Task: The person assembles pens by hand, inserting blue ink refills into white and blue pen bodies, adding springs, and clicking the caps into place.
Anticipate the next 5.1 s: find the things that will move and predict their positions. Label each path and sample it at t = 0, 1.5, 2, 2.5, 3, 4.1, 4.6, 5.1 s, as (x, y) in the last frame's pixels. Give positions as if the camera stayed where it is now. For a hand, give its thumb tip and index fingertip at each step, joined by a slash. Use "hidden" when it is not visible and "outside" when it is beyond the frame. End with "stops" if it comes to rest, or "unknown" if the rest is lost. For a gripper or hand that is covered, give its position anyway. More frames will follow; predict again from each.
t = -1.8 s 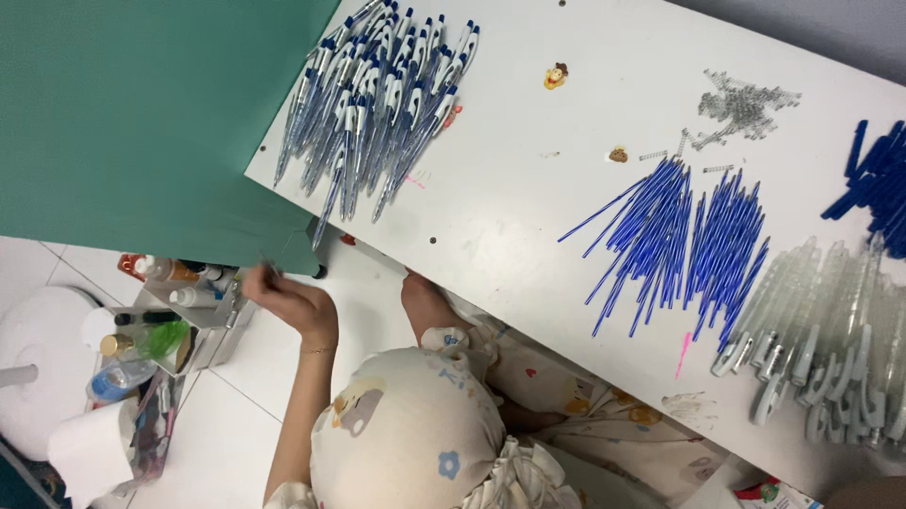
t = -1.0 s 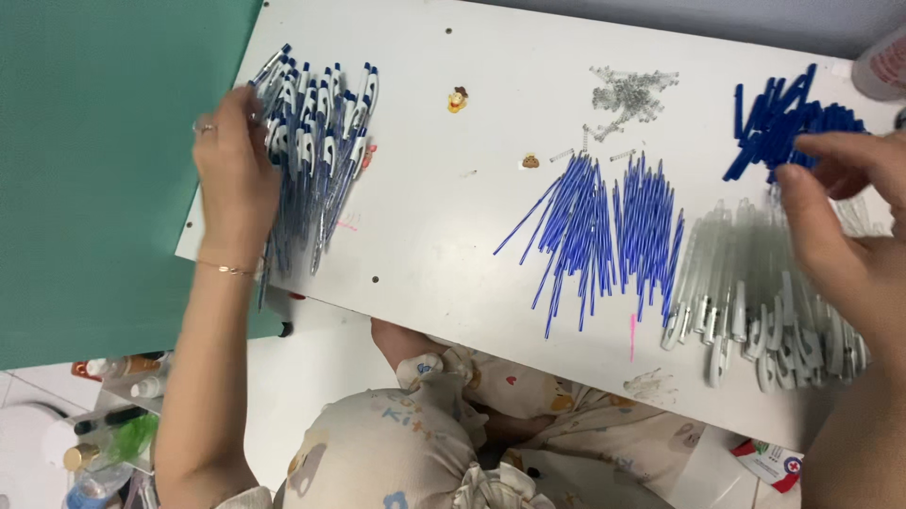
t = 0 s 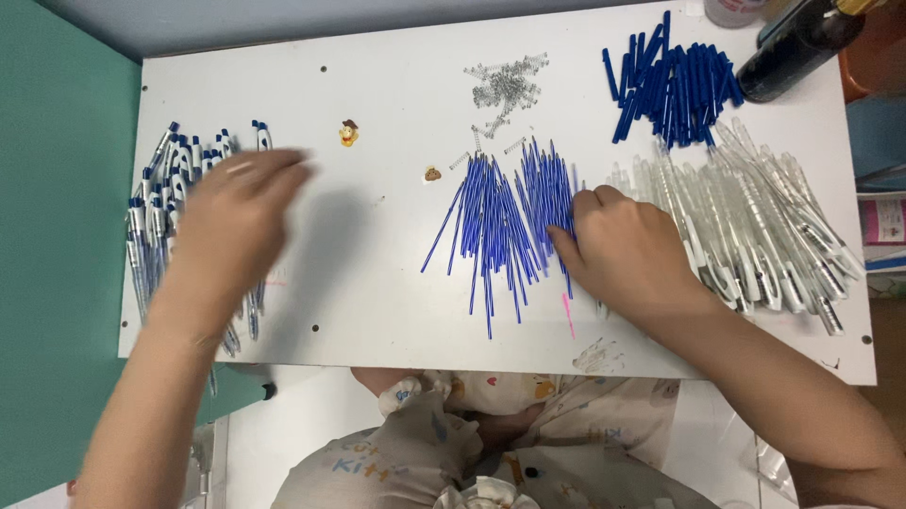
thin blue ink refill: hidden (530, 161) (737, 46) (753, 41) (676, 93) hidden hidden hidden
small metal spring: hidden (493, 141) (528, 132) (571, 122) (625, 109) hidden hidden hidden
clear pen barrel with white clip: hidden hidden hidden (643, 279) (564, 144) (508, 192) (472, 218) (470, 224)
dark blue pen plunger: hidden hidden hidden hidden hidden hidden (590, 71) (507, 106)
left hand: (277, 188)/(311, 171) (445, 134)/(482, 127) (594, 243)/(607, 246) (645, 300)/(621, 306) (553, 152)/(550, 150) (509, 204)/(498, 184) (463, 219)/(446, 210) (468, 231)/(455, 218)
right hand: (557, 234)/(587, 223) (570, 184)/(565, 184) (739, 63)/(732, 74) (768, 57)/(762, 72) (781, 65)/(743, 63) (646, 99)/(641, 91) (600, 83)/(620, 71) (531, 166)/(510, 95)

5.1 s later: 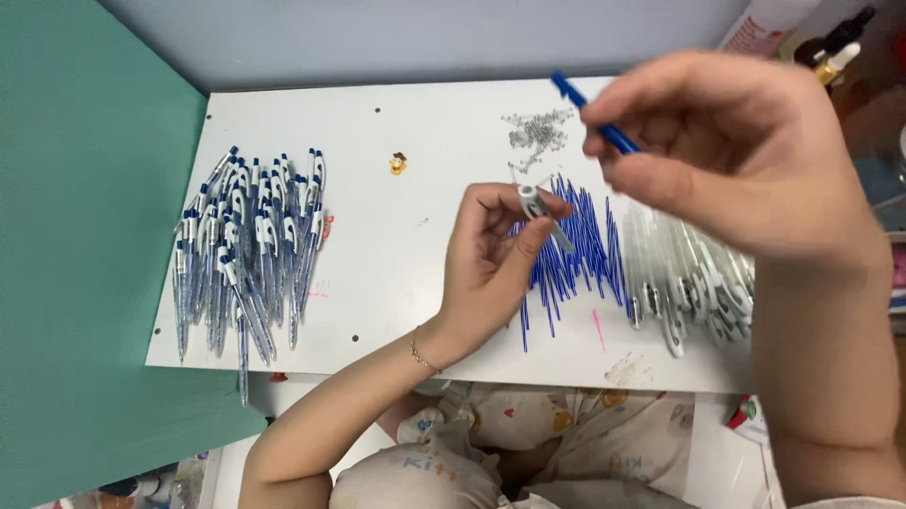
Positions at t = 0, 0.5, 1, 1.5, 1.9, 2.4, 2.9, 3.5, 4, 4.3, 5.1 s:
clear pen barrel with white clip: (544, 216) (568, 239) (576, 239) (578, 235) (567, 231) (566, 254) (572, 265) (574, 269) (238, 201) hidden hidden
dark blue pen plunger: (595, 115) (598, 175) (590, 191) (590, 192) (569, 182) (575, 184) (581, 186) (582, 196) hidden hidden hidden
left hand: (542, 222)/(531, 211) (570, 250)/(552, 238) (576, 256)/(562, 243) (576, 252)/(558, 238) (571, 252)/(552, 234) (571, 266)/(543, 245) (576, 298)/(563, 242) (578, 297)/(561, 250) (281, 237)/(257, 188) (229, 247)/(223, 227) (459, 266)/(450, 265)
right hand: (612, 160)/(596, 108) (606, 156)/(588, 155) (571, 181)/(582, 196) (574, 180)/(576, 187) (546, 188)/(556, 152) (535, 204)/(547, 182) (570, 175)/(577, 160) (579, 188)/(569, 180) unknown

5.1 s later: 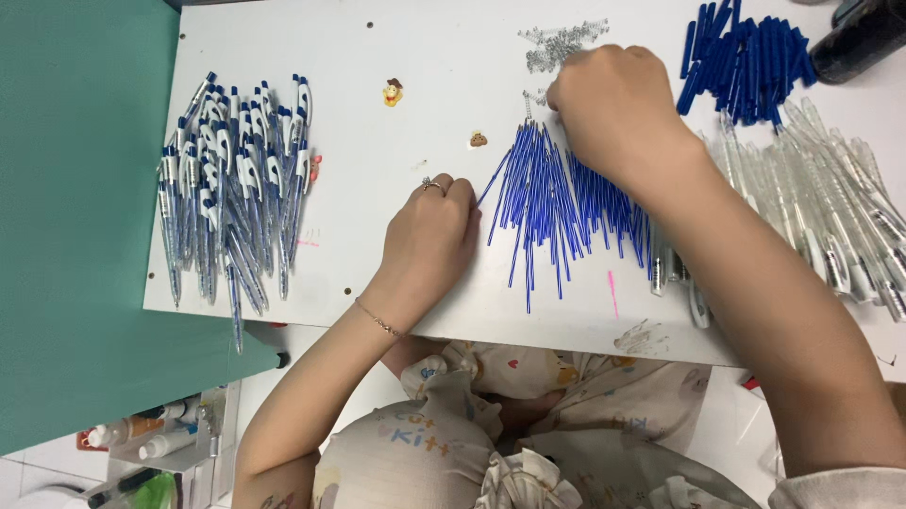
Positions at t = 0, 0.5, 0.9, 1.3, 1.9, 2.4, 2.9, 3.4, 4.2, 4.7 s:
thin blue ink refill: (493, 180) (476, 132) (471, 126) (468, 134) (492, 137) (497, 144) (509, 149) (526, 164) (519, 174) (415, 200)
small metal spring: hidden (516, 40) (496, 48) (476, 92) (506, 106) (511, 114) (524, 120) (545, 136) hidden hidden
clear pen barrel with white clip: hidden hidden hidden hidden hidden hidden hidden hidden (609, 69) (441, 151)
left hand: (470, 216)/(459, 214) (444, 175)/(443, 175) (444, 178)/(444, 177) (447, 179)/(447, 178) (463, 186)/(457, 175) (473, 194)/(472, 173) (486, 200)/(489, 182) (499, 205)/(514, 181) (497, 198)/(509, 172) (433, 187)/(425, 159)
right hand: (592, 113)/(577, 123) (516, 26)/(516, 23) (502, 47)/(501, 33) (484, 96)/(477, 84) (691, 84)/(729, 58) (700, 87)/(714, 77) (761, 121)/(766, 121) (806, 45)/(833, 73) outside (509, 92)/(487, 103)

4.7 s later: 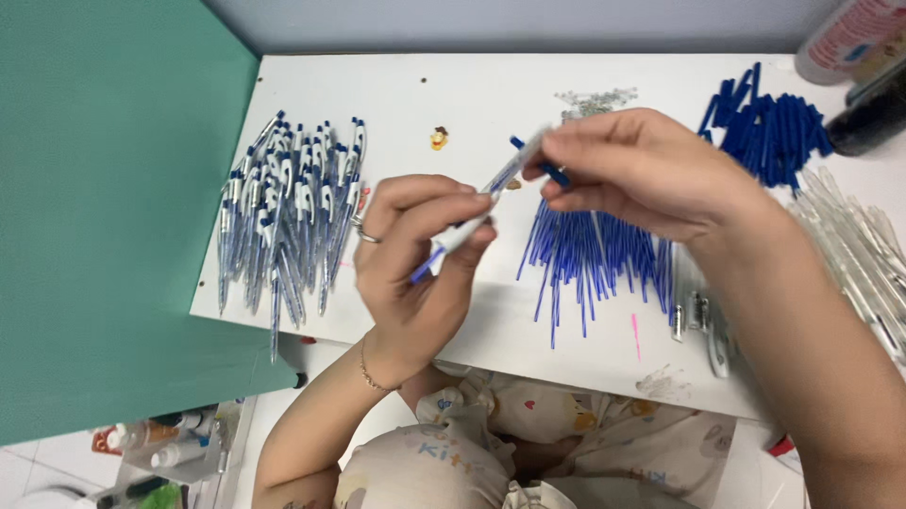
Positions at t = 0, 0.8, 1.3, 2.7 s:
clear pen barrel with white clip: (488, 195) (549, 243) (538, 249) (570, 257)
dark blue pen plunger: (541, 161) (632, 181) (644, 182) (618, 224)
left hand: (483, 224)/(479, 200) (529, 270)/(533, 238) (524, 270)/(536, 226) (540, 280)/(559, 240)
right hand: (548, 150)/(527, 158) (652, 184)/(689, 121) (678, 176)/(691, 106) (675, 188)/(657, 171)

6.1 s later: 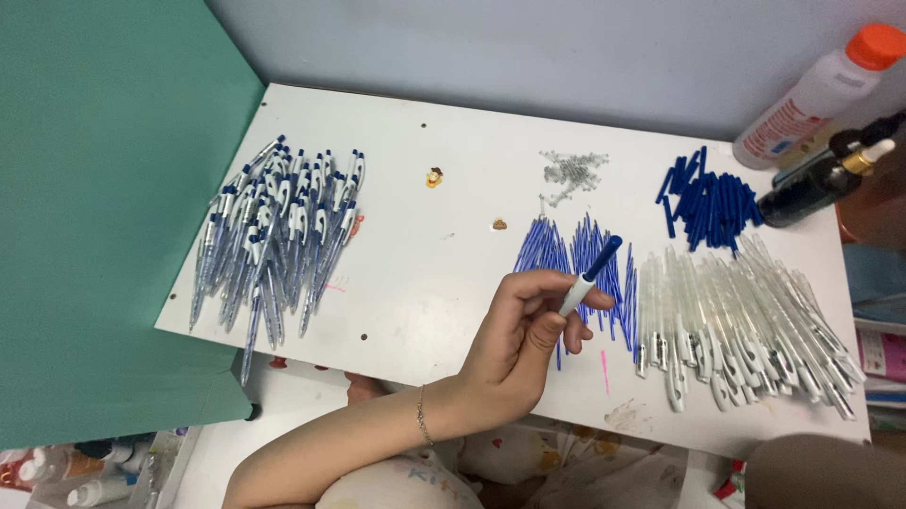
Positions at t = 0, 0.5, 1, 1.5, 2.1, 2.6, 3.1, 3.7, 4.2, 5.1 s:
clear pen barrel with white clip: (571, 304) (591, 318) (587, 323) (587, 328) (590, 327) (590, 331) (588, 335) (579, 330) (580, 329) (590, 343)
left hand: (555, 319)/(571, 291) (583, 321)/(601, 298) (583, 316)/(597, 294) (584, 319)/(595, 297) (587, 318)/(599, 300) (588, 322)/(596, 300) (588, 322)/(597, 305) (579, 313)/(596, 300) (579, 315)/(594, 301) (586, 323)/(604, 313)
right hand: (795, 275)/(814, 201) (620, 267)/(628, 248) (614, 267)/(618, 258) (607, 272)/(617, 269) (611, 269)/(631, 266) (601, 270)/(618, 267) (602, 275)/(624, 275) (613, 264)/(609, 253) (613, 265)/(602, 239) (623, 278)/(634, 281)

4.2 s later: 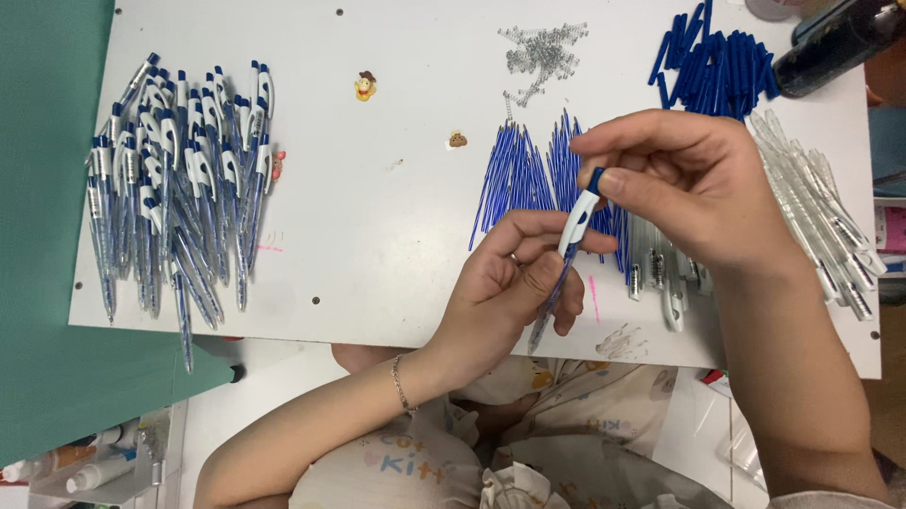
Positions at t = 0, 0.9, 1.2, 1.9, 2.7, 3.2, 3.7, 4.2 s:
clear pen barrel with white clip: (559, 269) (572, 285) (574, 288) (553, 260) (384, 209) (217, 165) hidden hidden
dark blue pen plunger: (596, 180) hidden hidden (589, 179) (441, 214) hidden hidden hidden
thin blue ink refill: hidden hidden hidden hidden (480, 206) (480, 206) (480, 206) (485, 159)
left hand: (556, 255)/(574, 232) (566, 266)/(588, 248) (570, 271)/(591, 249) (547, 258)/(566, 229) (346, 205)/(343, 199) (212, 235)/(176, 182) (357, 178)/(357, 164) (470, 190)/(456, 186)
right hand: (596, 181)/(581, 147) (609, 197)/(623, 199) (605, 200)/(629, 211) (601, 186)/(590, 164) (551, 181)/(554, 171) (562, 172)/(571, 166) (738, 122)/(739, 123) (664, 126)/(679, 129)

